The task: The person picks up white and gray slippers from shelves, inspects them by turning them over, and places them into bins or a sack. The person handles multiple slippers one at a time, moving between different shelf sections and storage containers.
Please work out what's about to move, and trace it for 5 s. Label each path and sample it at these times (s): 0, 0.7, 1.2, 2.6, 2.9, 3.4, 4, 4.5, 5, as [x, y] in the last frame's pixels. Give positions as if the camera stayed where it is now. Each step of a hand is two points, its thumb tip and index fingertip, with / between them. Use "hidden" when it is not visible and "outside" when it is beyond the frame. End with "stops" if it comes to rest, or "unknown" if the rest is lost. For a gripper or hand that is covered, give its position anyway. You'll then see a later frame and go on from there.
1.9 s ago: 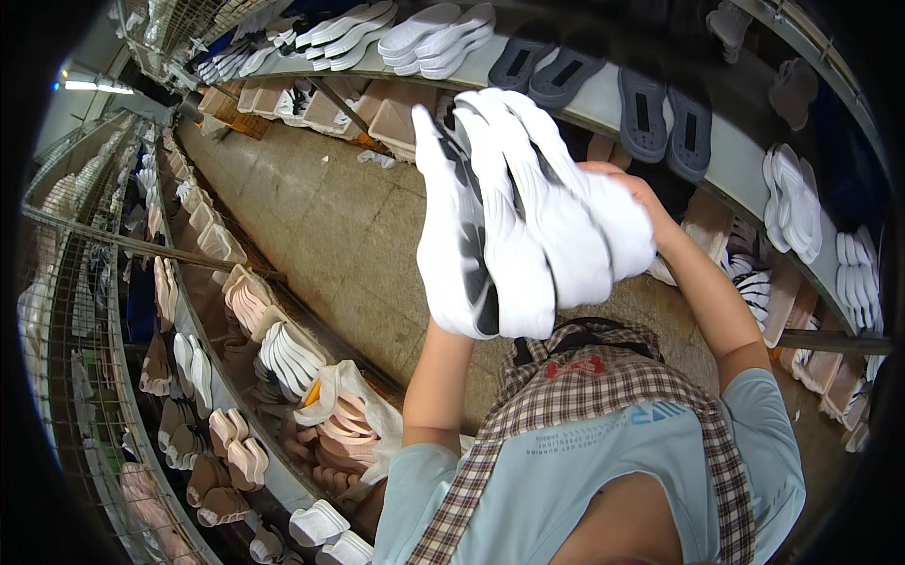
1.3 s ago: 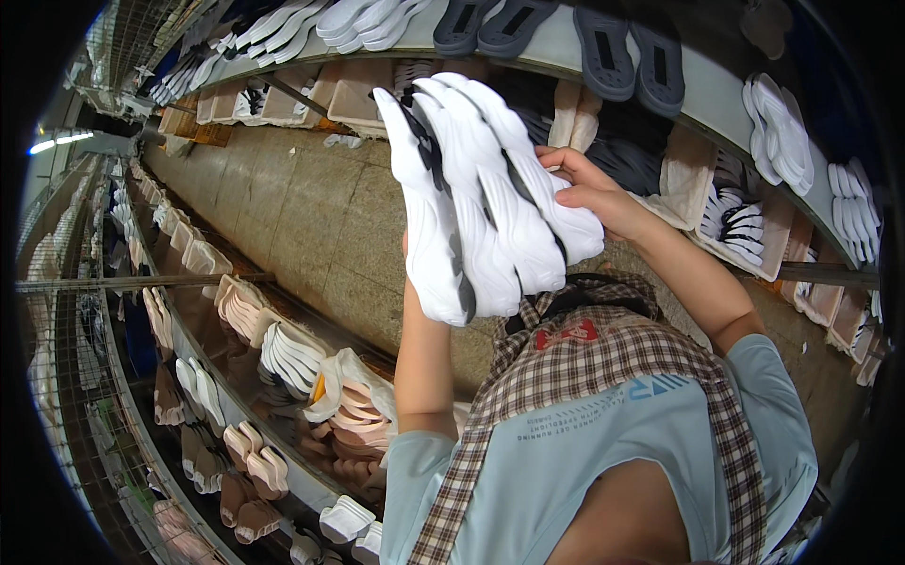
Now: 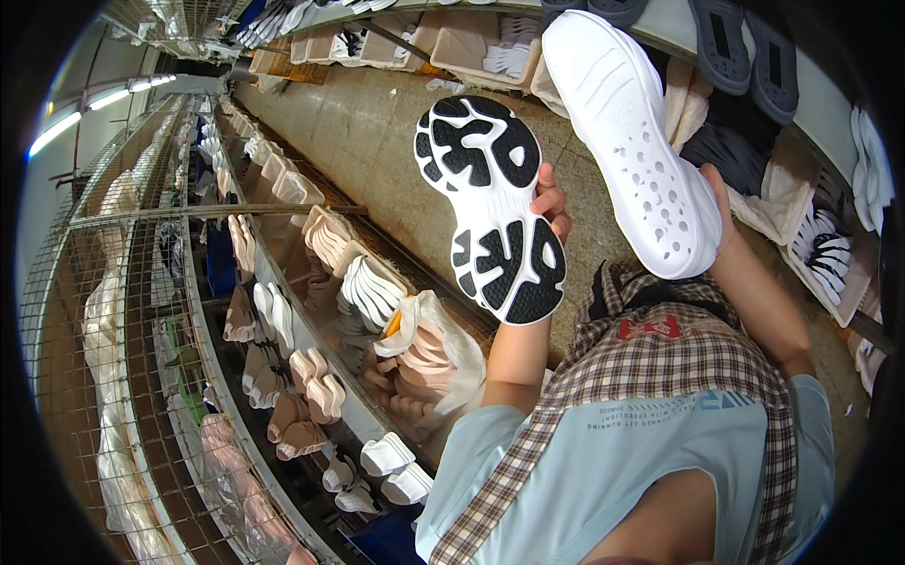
stack of white soles with black tread: [629, 155] [586, 165] [629, 147] [676, 232] [703, 248] [822, 314] [834, 239] [808, 206] [794, 199]
white perforated sole: hidden hidden hidden hidden hidden [854, 361] [859, 260] [832, 218] [824, 207]
left hand: [478, 198]/[532, 146] [518, 176]/[536, 136] [490, 188]/[521, 139] [678, 220]/[690, 231] [688, 229]/[699, 237] [801, 294]/[790, 242] [844, 225]/[862, 195] [818, 211]/[833, 186] [813, 203]/[824, 176]
right hand: [694, 178]/[642, 164] [674, 188]/[628, 163] [695, 175]/[642, 160] unknown

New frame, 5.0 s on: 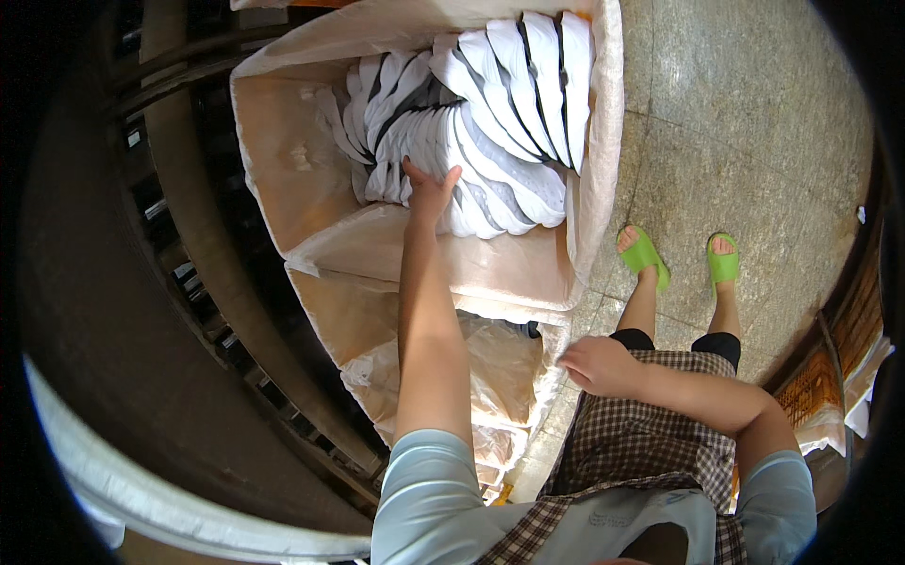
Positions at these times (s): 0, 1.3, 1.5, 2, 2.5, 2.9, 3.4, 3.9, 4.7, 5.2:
stack of white soles with black tread: [488, 177] [467, 325] [467, 325] [467, 325] [467, 325] hidden hidden hidden hidden hidden
stack of white soles with black tread: hidden hidden hidden [212, 363] outside hidden hidden outside hidden hidden
left hand: [461, 171]/[407, 160] [240, 396]/[238, 385] [233, 374]/[245, 364] [210, 366]/[215, 361] outside outside outside outside outside outside
right hand: [573, 369]/[565, 361] [715, 423]/[715, 401] [707, 430]/[709, 409] [706, 442]/[713, 422] outside unknown

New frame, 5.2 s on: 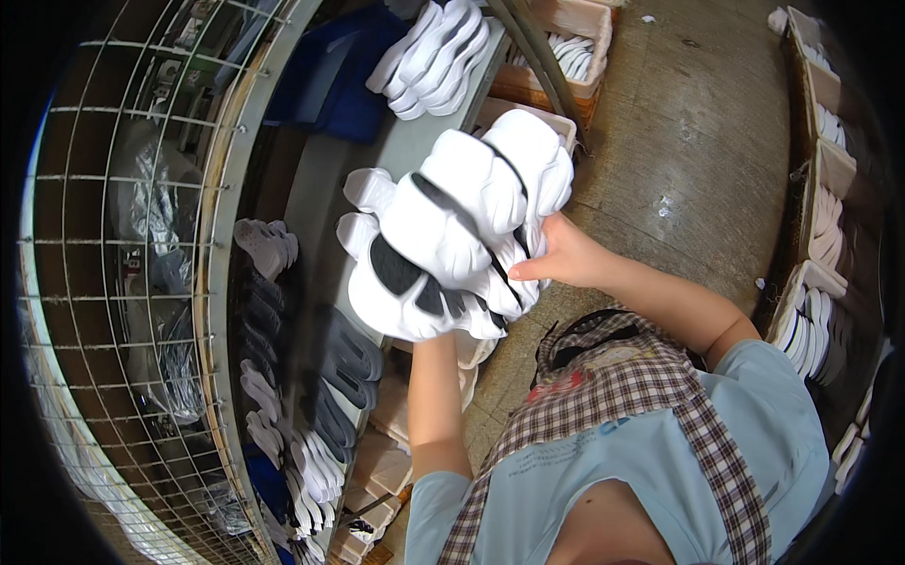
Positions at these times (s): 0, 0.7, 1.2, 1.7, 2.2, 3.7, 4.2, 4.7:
stack of white soles with black tread: [460, 226] [506, 251] [509, 257] [476, 262] [505, 241] [524, 257] [560, 225] [585, 252]
small pile of white soles: [369, 191] [369, 191] [369, 191] [369, 191] [369, 191] [369, 191] [389, 188] [575, 248]
left hand: [429, 238]/[451, 217] [460, 279]/[478, 256] [456, 289]/[471, 255] [455, 279]/[476, 249] [421, 284]/[450, 243] [502, 244]/[472, 231] [429, 216]/[401, 198] [593, 300]/[573, 230]
right hand: [515, 278]/[502, 218] [545, 207]/[508, 191] [582, 219]/[549, 206] [560, 226]/[493, 205] [580, 224]/[521, 222] [555, 251]/[538, 239] [580, 215]/[563, 221] [593, 224]/[569, 230]

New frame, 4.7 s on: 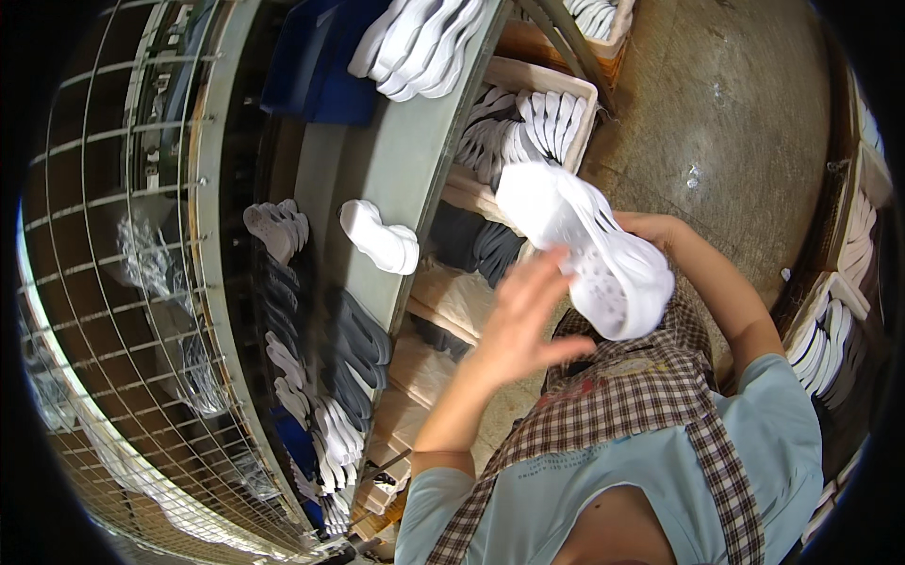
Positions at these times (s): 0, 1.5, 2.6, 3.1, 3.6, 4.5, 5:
stack of white soles with black tread: [594, 251] [488, 109] hidden hidden hidden hidden hidden
stack of white soles with black tread: [276, 229] [276, 229] [276, 229] hidden hidden [443, 363] [460, 369]
small pile of white soles: [580, 254] [480, 100] hidden hidden hidden hidden hidden
left hand: [585, 331]/[568, 261] [490, 134]/[473, 120] [318, 265]/[300, 265] [300, 237]/[306, 235] [292, 221]/[296, 213] [447, 441]/[437, 403] [425, 388]/[444, 374]
right hand: [604, 224]/[580, 222] [648, 278]/[648, 280] [677, 249]/[679, 253] [634, 300]/[637, 298] [629, 334]/[636, 328] [469, 358]/[463, 335] [469, 381]/[474, 374]

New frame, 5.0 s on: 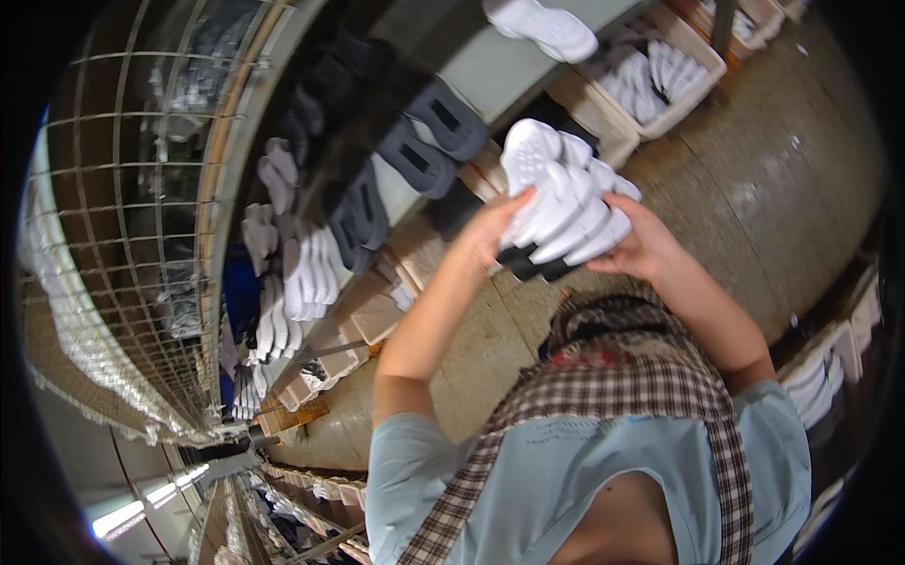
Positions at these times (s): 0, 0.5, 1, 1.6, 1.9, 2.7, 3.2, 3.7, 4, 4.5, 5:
stack of white soles with black tread: [563, 201] [564, 214] [534, 159] [518, 144] [545, 202] [560, 218] [561, 220] [614, 210] [605, 210] [625, 219] [678, 211]
left hand: [535, 188]/[553, 191] [533, 204]/[550, 196] [496, 197]/[504, 151] [476, 170]/[494, 134] [498, 194]/[525, 172] [513, 162]/[512, 129] [512, 166]/[519, 138] [492, 190]/[520, 168] [493, 187]/[513, 183] [584, 170]/[571, 130] [559, 65]/[542, 39]
right hand: [605, 196]/[587, 207] [609, 202]/[590, 212] [600, 220]/[604, 165] [587, 227]/[604, 158] [635, 202]/[609, 162] [644, 232]/[607, 179] [648, 233]/[609, 198] [669, 232]/[621, 198] [668, 237]/[620, 200] [657, 238]/[628, 200] [702, 237]/[685, 199]

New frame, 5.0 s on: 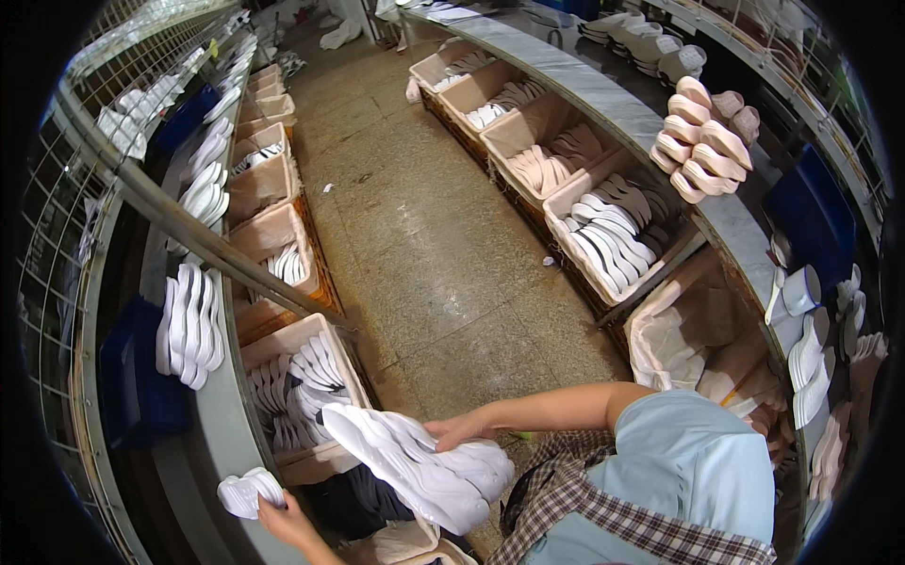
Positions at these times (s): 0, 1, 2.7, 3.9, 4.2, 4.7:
stack of white soles with black tread: [420, 463] [428, 426] [270, 407] hidden hidden hidden
small pile of white soles: [252, 493] [404, 449] [256, 405] hidden hidden hidden
left hand: [285, 496]/[260, 497] [401, 430]/[401, 422] [322, 433]/[304, 430] outside outside outside
right hand: [443, 450]/[415, 439] [429, 415]/[407, 394] [360, 447]/[357, 447] [473, 518]/[465, 512] [503, 541]/[496, 533] [513, 531]/[509, 522]

